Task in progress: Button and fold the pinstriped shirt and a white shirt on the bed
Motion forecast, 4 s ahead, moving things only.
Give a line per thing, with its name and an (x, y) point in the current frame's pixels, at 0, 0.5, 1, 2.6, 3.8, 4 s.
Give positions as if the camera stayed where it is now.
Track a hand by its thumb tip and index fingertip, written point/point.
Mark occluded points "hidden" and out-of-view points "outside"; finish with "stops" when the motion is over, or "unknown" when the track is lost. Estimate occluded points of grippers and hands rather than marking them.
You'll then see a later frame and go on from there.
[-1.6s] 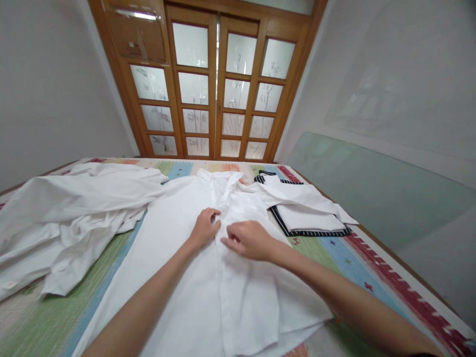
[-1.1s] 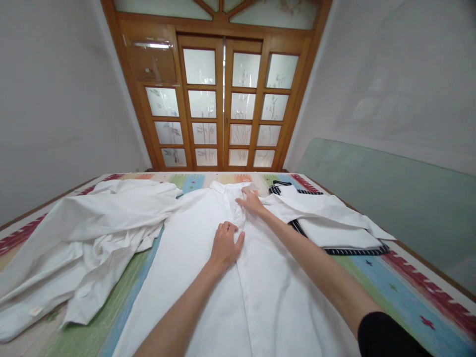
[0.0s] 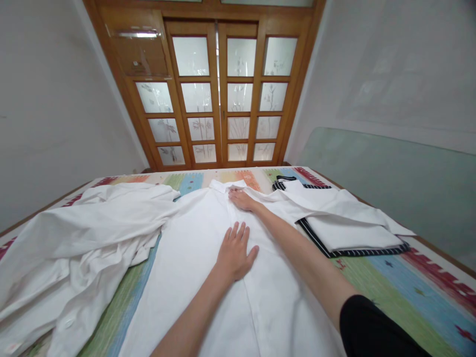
white collared button-up shirt: (239, 268) (243, 267) hidden (239, 259) stops
right hand: (231, 198)/(227, 196) (266, 191)/(267, 191) unknown

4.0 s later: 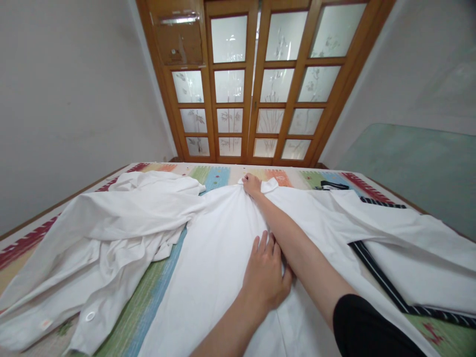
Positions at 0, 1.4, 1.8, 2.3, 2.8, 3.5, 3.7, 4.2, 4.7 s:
white collared button-up shirt: (260, 266) (260, 265) (261, 267) (257, 269) (267, 288) (276, 318) (274, 318) (277, 324) (273, 317)
left hand: (292, 266)/(282, 238) (292, 265)/(282, 240) (293, 265)/(281, 239) (289, 263)/(281, 239) (288, 264)/(282, 240) outside outside outside (291, 294)/(286, 281)
right hand: (244, 179)/(242, 181) (250, 188)/(251, 186) (249, 188)/(255, 190) (255, 190)/(250, 187) (300, 252)/(291, 244) (348, 240)/(333, 233) (351, 238)/(333, 231) (351, 238)/(338, 234) (341, 309)/(325, 272)

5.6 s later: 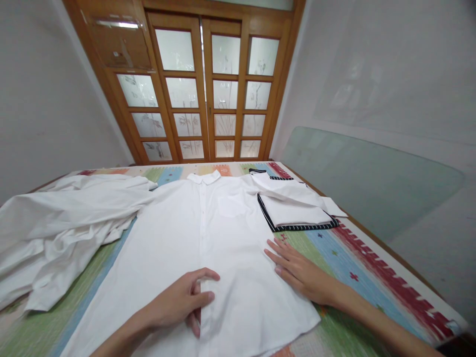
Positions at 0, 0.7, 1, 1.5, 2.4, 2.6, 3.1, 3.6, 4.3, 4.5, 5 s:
white collared button-up shirt: (201, 258) (202, 259) (203, 260) (202, 260) (207, 252) (207, 248) (207, 247) (205, 248) (204, 251) stops
left hand: (218, 293)/(218, 283) (222, 329)/(223, 312) (221, 332)/(224, 317) (208, 291)/(212, 294) (207, 251)/(213, 240) stops
right hand: (277, 272)/(263, 252) (297, 292)/(289, 275) (301, 291)/(295, 285) (300, 259)/(297, 257) (278, 176)/(279, 177) (281, 175)/(284, 178) (287, 172)/(288, 175) (236, 176)/(236, 180) (281, 230)/(271, 224) (278, 204)/(281, 213) unknown

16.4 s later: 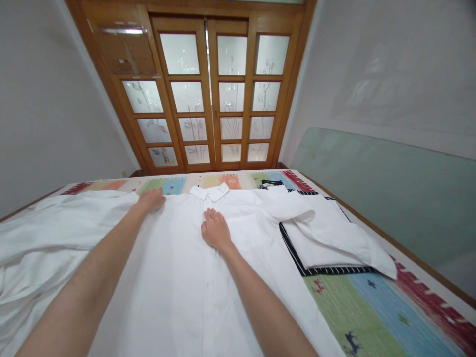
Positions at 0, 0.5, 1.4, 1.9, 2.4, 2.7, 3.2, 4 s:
white collared button-up shirt: (207, 268) (206, 266) (208, 266) (211, 270) (212, 272) (212, 274) (212, 277) (211, 287)
left hand: (168, 198)/(164, 197) (181, 197)/(178, 196) (165, 199)/(156, 197) (111, 197)/(102, 196) (47, 210)/(50, 210) (63, 209)/(63, 209) (67, 206)/(65, 201) (66, 245)/(82, 239)

